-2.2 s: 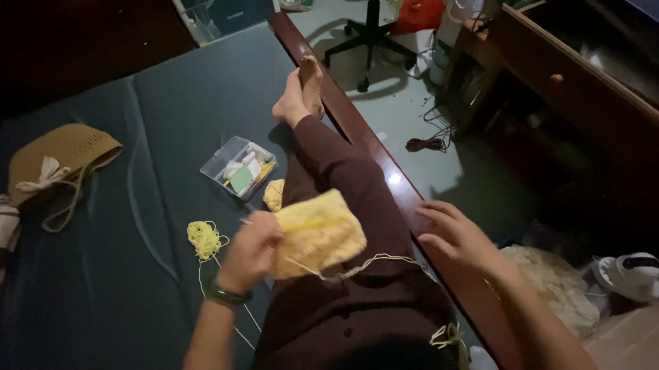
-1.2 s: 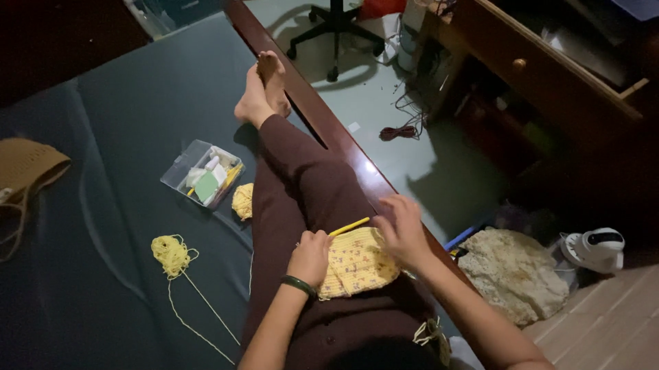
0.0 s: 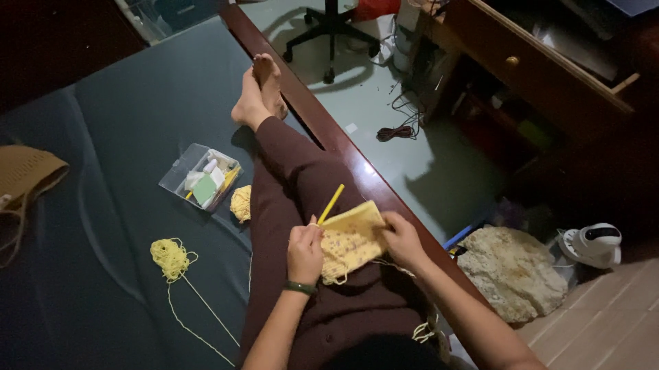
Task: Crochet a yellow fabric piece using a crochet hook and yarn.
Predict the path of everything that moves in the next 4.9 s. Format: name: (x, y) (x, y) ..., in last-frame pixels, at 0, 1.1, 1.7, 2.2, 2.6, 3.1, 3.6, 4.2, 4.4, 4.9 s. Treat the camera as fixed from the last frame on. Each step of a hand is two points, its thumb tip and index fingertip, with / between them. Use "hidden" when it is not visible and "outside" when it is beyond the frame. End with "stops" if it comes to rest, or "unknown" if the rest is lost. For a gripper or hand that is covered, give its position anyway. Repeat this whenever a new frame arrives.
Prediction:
yellow crocheted fabric piece: (350, 242) (342, 241) (340, 241) (340, 240) (340, 239) (332, 242) (335, 241) (336, 250) (340, 262) (333, 270)
yellow-handled crochet hook: (329, 207) (315, 212) (313, 212) (311, 211) (311, 210) (311, 212) (318, 211) (333, 229) (340, 237) (339, 242)
left hand: (319, 229)/(321, 236) (311, 237)/(309, 236) (306, 237)/(308, 236) (307, 236)/(307, 235) (309, 237)/(306, 234) (316, 245)/(306, 233) (315, 241)/(311, 228) (312, 249)/(321, 222) (321, 259)/(328, 227) (314, 246)/(324, 236)
right hand: (378, 233)/(372, 221) (345, 260)/(396, 210) (378, 232)/(396, 209) (380, 231)/(394, 208) (380, 230)/(389, 211) (325, 268)/(321, 236) (332, 257)/(325, 229) (345, 236)/(332, 232) (334, 248)/(332, 236) (334, 255)/(333, 240)

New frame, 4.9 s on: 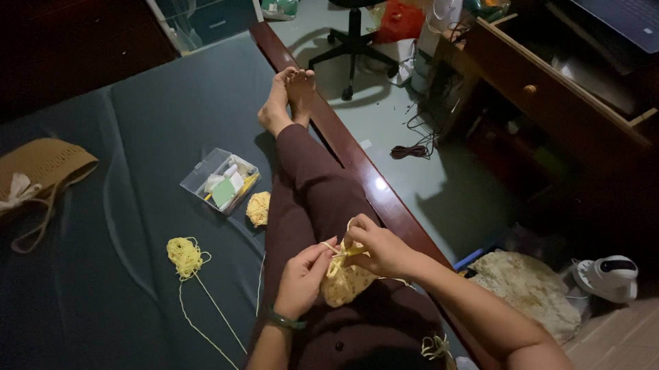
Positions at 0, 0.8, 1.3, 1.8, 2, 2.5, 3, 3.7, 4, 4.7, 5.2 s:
yellow crocheted fabric piece: (346, 277) (349, 273) (357, 287) (337, 276) (346, 283) (331, 280) (343, 305) (336, 306) (333, 307) (312, 251) (342, 273)
yellow-handled crochet hook: (353, 251) (351, 255) (345, 265) (327, 256) (330, 254) (347, 269) (347, 283) (347, 286) (350, 289) (361, 267) (358, 271)
left hand: (330, 252)/(339, 243) (310, 256)/(322, 247) (284, 256)/(290, 238) (291, 254)/(304, 221) (303, 269)/(304, 253) (342, 299)/(323, 245) (333, 289)/(330, 286) (330, 295)/(335, 284) (331, 297)/(335, 283) (337, 267)/(327, 245) (337, 273)/(315, 239)
right hand: (347, 263)/(347, 248) (347, 263)/(342, 260) (342, 280)/(351, 276) (328, 267)/(326, 260) (335, 266)/(332, 257) (343, 288)/(343, 268) (353, 290)/(337, 277) (355, 290)/(339, 284) (364, 290)/(339, 287) (367, 276)/(342, 264) (364, 281)/(344, 267)

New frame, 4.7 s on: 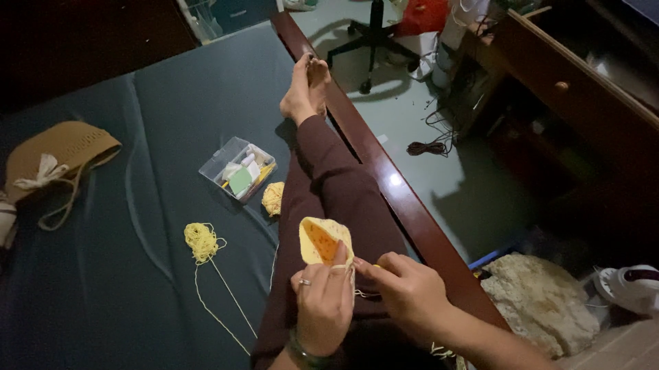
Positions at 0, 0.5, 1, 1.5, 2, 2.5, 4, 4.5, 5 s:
yellow crocheted fabric piece: (326, 250) (355, 271) (352, 271) (366, 284) (360, 322) (353, 330) (322, 255) (348, 311) (355, 304)
yellow-handled crochet hook: (375, 267) (371, 271) (375, 277) (375, 282) (373, 282) (375, 288) (370, 274) (377, 276) (371, 285)
left hand: (351, 266)/(342, 244) (350, 272)/(329, 236) (342, 288)/(359, 255) (355, 287)/(370, 272) (354, 293)/(353, 257) (344, 309)/(367, 288) (353, 277)/(355, 257) (344, 284)/(344, 260) (340, 295)/(355, 283)
right hand: (380, 276)/(356, 263) (377, 280)/(357, 266) (383, 285)/(361, 274) (382, 289)/(363, 280) (378, 282)/(368, 279) (385, 291)/(376, 286) (375, 284)/(355, 269) (376, 286)/(353, 275) (373, 307)/(355, 280)

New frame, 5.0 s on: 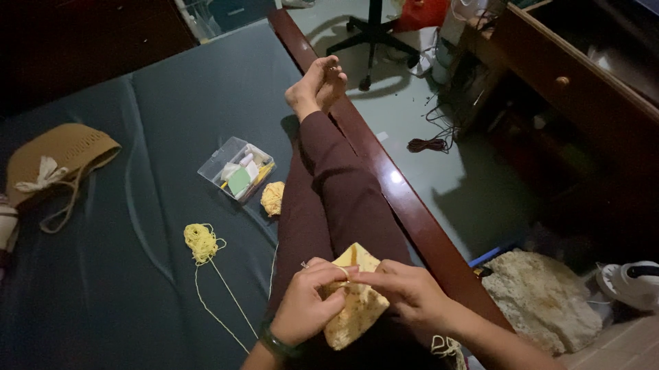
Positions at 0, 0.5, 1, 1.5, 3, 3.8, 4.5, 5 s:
yellow crocheted fabric piece: (355, 300) (356, 281) (353, 317) (355, 329) (345, 265) (361, 312) (356, 328) (353, 331)
yellow-handled crochet hook: (371, 281) (368, 280) (366, 282) (377, 291) (371, 275) (371, 289) (370, 285) (376, 299)
left hand: (340, 291)/(355, 279) (347, 278)/(358, 256) (351, 289)/(345, 255) (344, 308)/(364, 283) (352, 280)/(351, 272) (350, 297)/(359, 289) (350, 296)/(347, 261) (346, 317)/(366, 286)
right hand: (374, 303)/(355, 276) (383, 295)/(352, 279) (375, 286)/(362, 281) (383, 298)/(375, 291) (365, 281)/(363, 273) (385, 295)/(357, 285) (378, 285)/(363, 279) (387, 300)/(374, 300)

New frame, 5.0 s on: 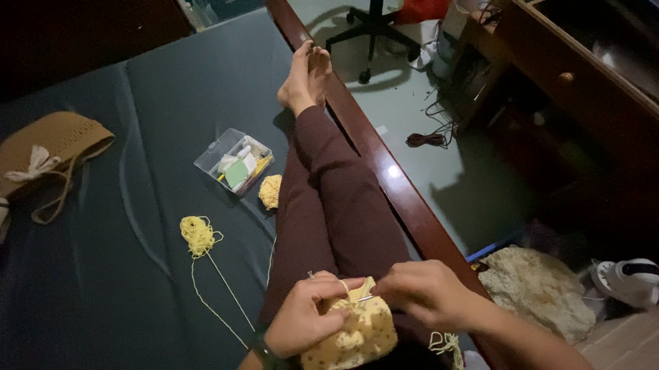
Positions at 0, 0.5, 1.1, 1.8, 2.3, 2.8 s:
yellow crocheted fabric piece: (352, 327) (349, 298) (334, 271) (354, 287) (345, 297) (366, 299)
yellow-handled crochet hook: (376, 295) (374, 282) (380, 273) (384, 276) (385, 278) (374, 286)
left hand: (345, 312)/(365, 282) (350, 294)/(355, 268) (355, 278)/(357, 264) (350, 286)/(357, 261) (346, 283)/(356, 269) (350, 292)/(366, 276)
right hand: (387, 296)/(374, 295) (389, 283)/(362, 283) (378, 296)/(358, 271) (391, 287)/(370, 277) (390, 284)/(368, 277) (392, 296)/(361, 282)

